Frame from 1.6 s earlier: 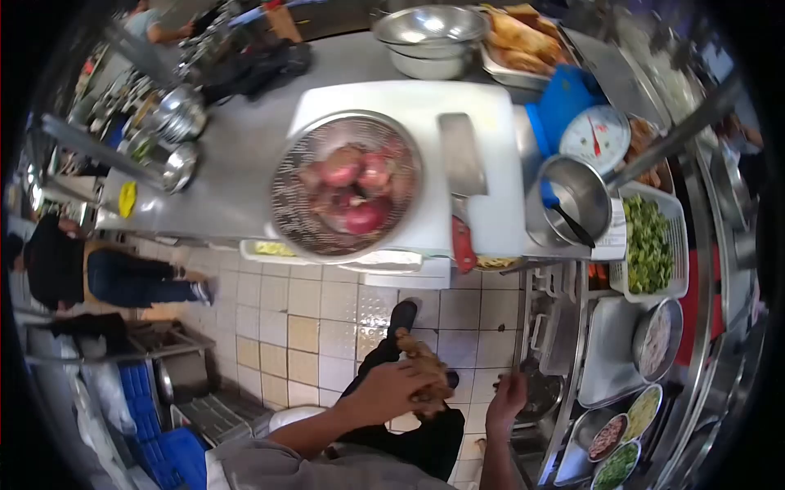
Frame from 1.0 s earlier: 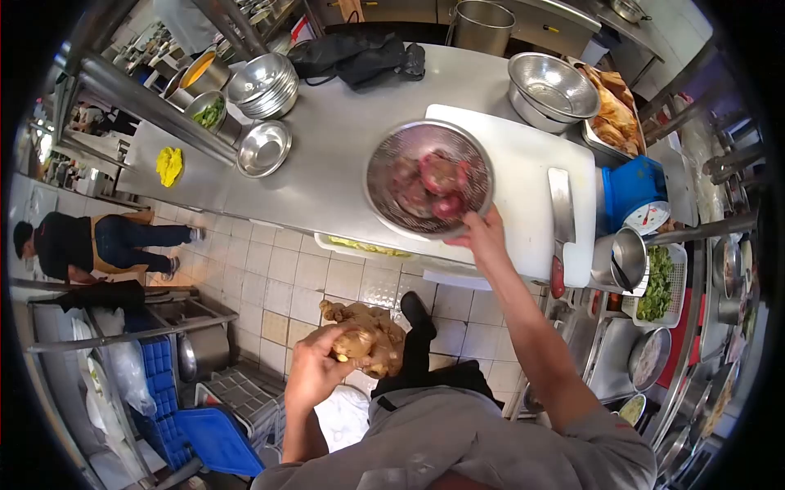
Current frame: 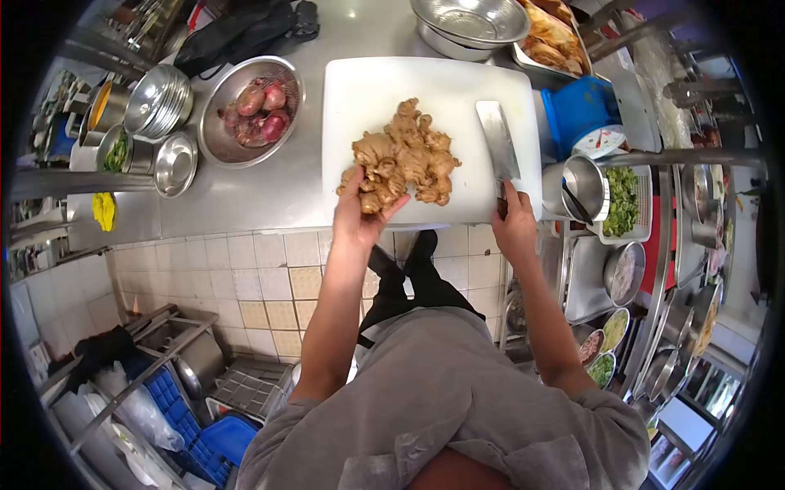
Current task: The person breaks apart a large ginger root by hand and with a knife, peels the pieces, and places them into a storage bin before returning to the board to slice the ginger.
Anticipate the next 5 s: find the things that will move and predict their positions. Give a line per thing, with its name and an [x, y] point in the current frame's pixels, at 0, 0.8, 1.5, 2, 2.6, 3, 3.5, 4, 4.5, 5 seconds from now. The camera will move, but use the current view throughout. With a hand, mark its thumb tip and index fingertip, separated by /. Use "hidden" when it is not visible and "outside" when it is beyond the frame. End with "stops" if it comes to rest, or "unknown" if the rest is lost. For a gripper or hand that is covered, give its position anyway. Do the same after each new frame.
red-handled cleaver: [500, 149] [473, 195] [472, 194] [496, 183] [418, 208] [496, 182] [496, 126] [500, 134] [577, 174] [576, 131]
large ginger root: [402, 159] [402, 168] [394, 163] [381, 147] [383, 147] [399, 137] stops
knobby ginger chunk: hidden hidden hidden hidden hidden [352, 181] [370, 205] [432, 202] [517, 152] [523, 156]
left hand: [359, 169]/[375, 162] [371, 188]/[382, 180] [365, 181]/[379, 175] [349, 163]/[362, 164] [359, 172]/[361, 187] [351, 192]/[354, 202] [371, 229]/[372, 220] [433, 228]/[435, 218] [538, 170]/[526, 166] [510, 161]/[514, 141]
right hand: [497, 212]/[508, 180] [498, 261]/[499, 235] [503, 246]/[502, 228] [507, 244]/[513, 216] [445, 265]/[446, 238] [496, 246]/[502, 221] [501, 183]/[508, 159] [505, 194]/[517, 172] [559, 239]/[561, 228] [572, 180]/[570, 176]

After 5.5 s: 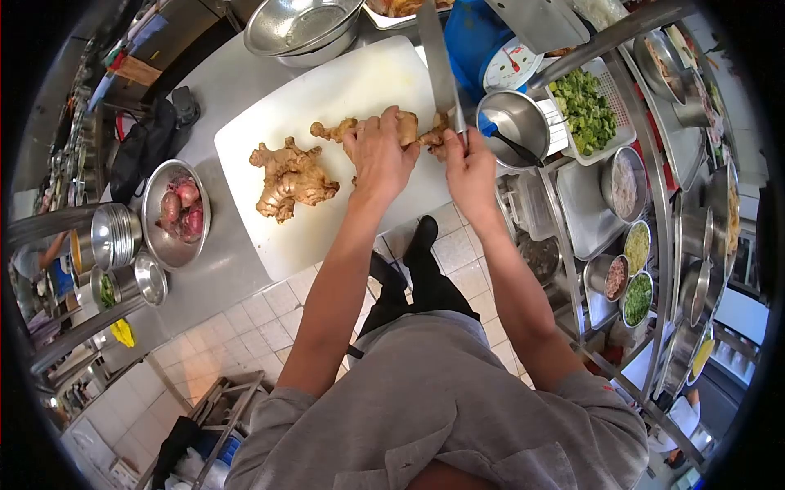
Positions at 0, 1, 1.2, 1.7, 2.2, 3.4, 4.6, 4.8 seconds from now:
red-handled cleaver: [440, 67] [462, 130] [461, 133] [474, 139] [451, 151] [436, 131] [387, 193] [349, 205]
knobby ginger chunk: [415, 130] [407, 133] [398, 141] [404, 129] [394, 131] stops
cut ginger chunk: hidden hidden hidden [441, 157] [433, 164] [425, 161] [416, 165] [416, 165]
left hand: [413, 143]/[395, 112] [394, 144]/[413, 120] [396, 162]/[405, 130] [439, 171]/[434, 144] [433, 192]/[431, 169] [429, 185]/[421, 166] [261, 201]/[256, 189] [288, 226]/[279, 219]
right hand: [448, 134]/[452, 139] [471, 200]/[470, 197] [471, 201]/[471, 199] [480, 209]/[482, 207] [465, 221]/[469, 213] [447, 185]/[454, 192] [417, 262]/[415, 263] [391, 276]/[389, 264]

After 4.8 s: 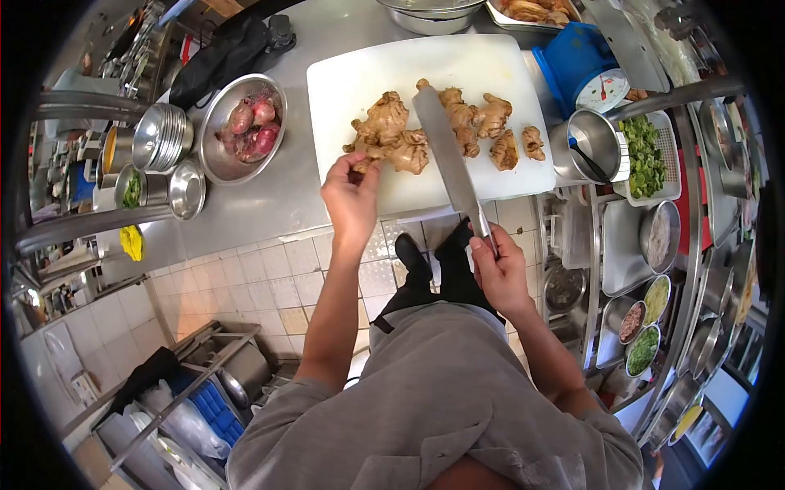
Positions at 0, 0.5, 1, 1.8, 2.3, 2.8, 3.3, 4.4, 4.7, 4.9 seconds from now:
red-handled cleaver: [449, 160] [365, 107] [366, 113] [456, 120] [513, 179] [535, 195] [496, 204] [472, 204] [488, 213] [489, 210]
large ginger root: [389, 135] [382, 150] [380, 149] [407, 152] [407, 152] [415, 163] [417, 171] [403, 172] stops
branched ginger piece: hidden hidden hidden [335, 146] [335, 132] [336, 133] [336, 133] [341, 133] [358, 118] [361, 115]
left hand: [374, 166]/[366, 157] [382, 176]/[372, 161] [377, 183]/[368, 168] [330, 172]/[324, 165] [336, 158]/[327, 146] [390, 152]/[415, 133] [400, 200]/[384, 169] [332, 159]/[319, 134] [354, 151]/[337, 131] [359, 146]/[338, 125]
right hand: [471, 239]/[468, 229] [397, 163]/[399, 131] [395, 156]/[400, 134] [468, 197]/[476, 168] [511, 253]/[521, 228] [526, 266]/[536, 243] [496, 277]/[504, 251] [478, 277]/[486, 253] [488, 283]/[495, 261] [490, 282]/[498, 259]

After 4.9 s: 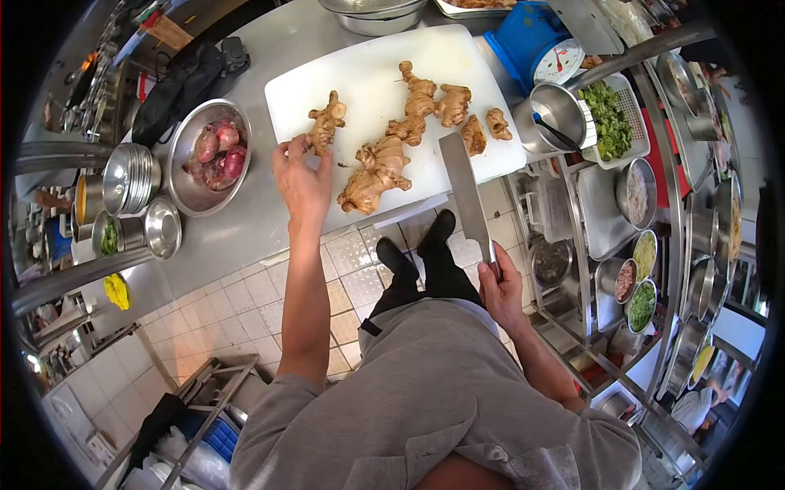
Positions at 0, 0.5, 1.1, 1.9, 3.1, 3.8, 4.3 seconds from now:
red-handled cleaver: [466, 196] [464, 191] [432, 197] [400, 204] [461, 181] [478, 142] [448, 140]
large ginger root: [375, 173] [375, 173] [373, 175] [360, 186] [387, 160] stops
branched ginger piece: [325, 124] [324, 129] [324, 129] [324, 129] [324, 129] [334, 111] [325, 123]
left hand: [327, 154]/[304, 137] [326, 165]/[294, 151] [370, 211]/[349, 186] [366, 218]/[344, 197] [347, 193]/[327, 175] [334, 124]/[316, 102] [411, 140]/[396, 121]
right hand: [480, 266]/[483, 243] [480, 259]/[482, 236] [462, 268]/[464, 239] [446, 290]/[447, 254] [476, 252]/[480, 226] [501, 233]/[510, 201] [484, 193]/[484, 171]

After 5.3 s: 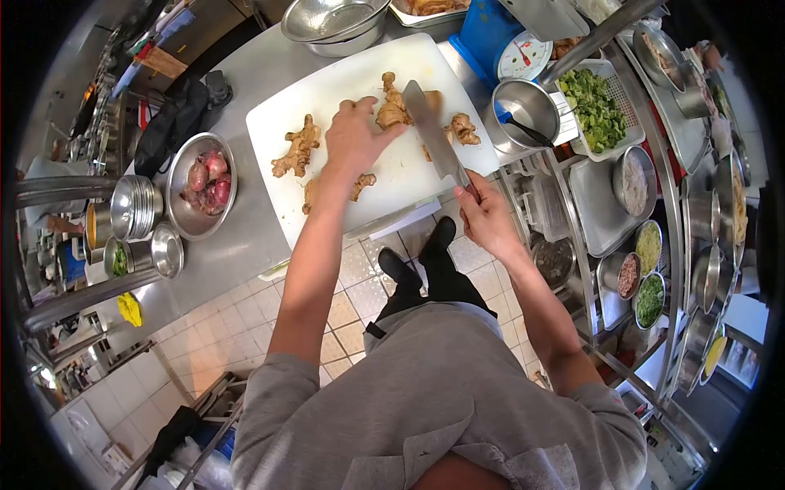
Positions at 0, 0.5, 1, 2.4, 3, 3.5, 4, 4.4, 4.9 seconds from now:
red-handled cleaver: [435, 136] [448, 84] [414, 140] [364, 70] [373, 70] stops
long narrow ginger piece: [392, 107] [391, 111] [379, 117] [369, 130] stops
branched ginger piece: [298, 147] [298, 147] [298, 147] [261, 158] [318, 229] [335, 269] [350, 280] [347, 289] [330, 302]
small ginger knob: [464, 129] [464, 129] [464, 129] [464, 129] [464, 129] [467, 124] [415, 238] [380, 281] [362, 293]
left hand: [385, 123]/[373, 101] [372, 132]/[369, 111] [365, 130]/[361, 111] [260, 142]/[266, 140] [290, 215]/[316, 192] [317, 254]/[346, 243] [338, 277]/[365, 241] [338, 289]/[369, 257] [317, 302]/[343, 276]
right hand: [456, 190]/[454, 175] [458, 183]/[468, 152] [427, 190]/[425, 185] [411, 70]/[401, 55] [366, 226]/[350, 190] [467, 156]/[457, 121] [415, 254]/[399, 230] [383, 305]/[368, 260] [427, 113]/[446, 92]

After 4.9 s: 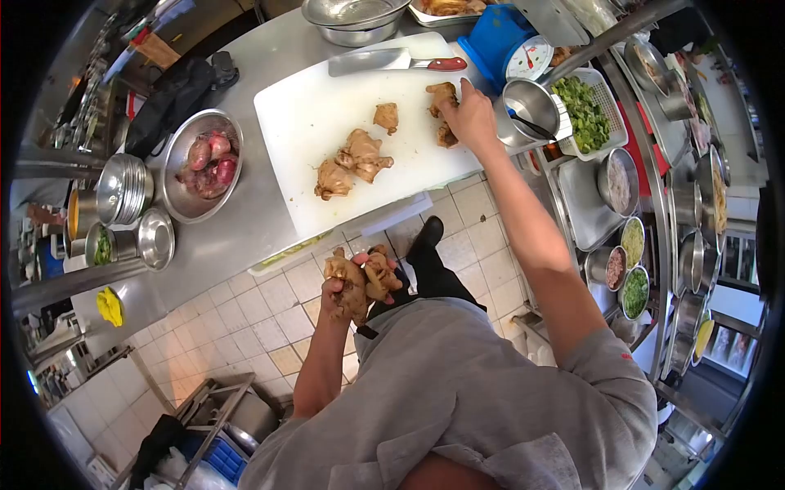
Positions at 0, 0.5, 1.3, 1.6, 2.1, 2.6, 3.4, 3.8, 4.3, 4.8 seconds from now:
knobby ginger chunk: [442, 99] [433, 91] [449, 216] [417, 153] [405, 126] [405, 129] [405, 129] hidden hidden hidden
branched ginger piece: [347, 284] [332, 293] [366, 269] [359, 269] [345, 276] [371, 272] [482, 243] [500, 207] [515, 168] hidden
small ginger knob: [378, 276] [360, 280] [395, 265] [386, 267] [372, 269] [394, 271] [492, 247] [504, 205] hidden hidden
left hand: [335, 284]/[362, 257] [322, 293]/[344, 264] [360, 268]/[390, 241] [353, 271]/[378, 247] [338, 275]/[362, 250] [366, 271]/[387, 251] [481, 242]/[491, 234] [498, 200]/[503, 195] [514, 160]/[517, 158] [504, 148]/[505, 147]
right hand: [444, 103]/[462, 86] [428, 94]/[433, 75] [467, 202]/[430, 186] [412, 153]/[417, 143] [399, 138]/[420, 114] [433, 254]/[440, 237] [525, 210]/[532, 208] [521, 170]/[529, 162] [525, 172]/[533, 167] [528, 172]/[535, 168]

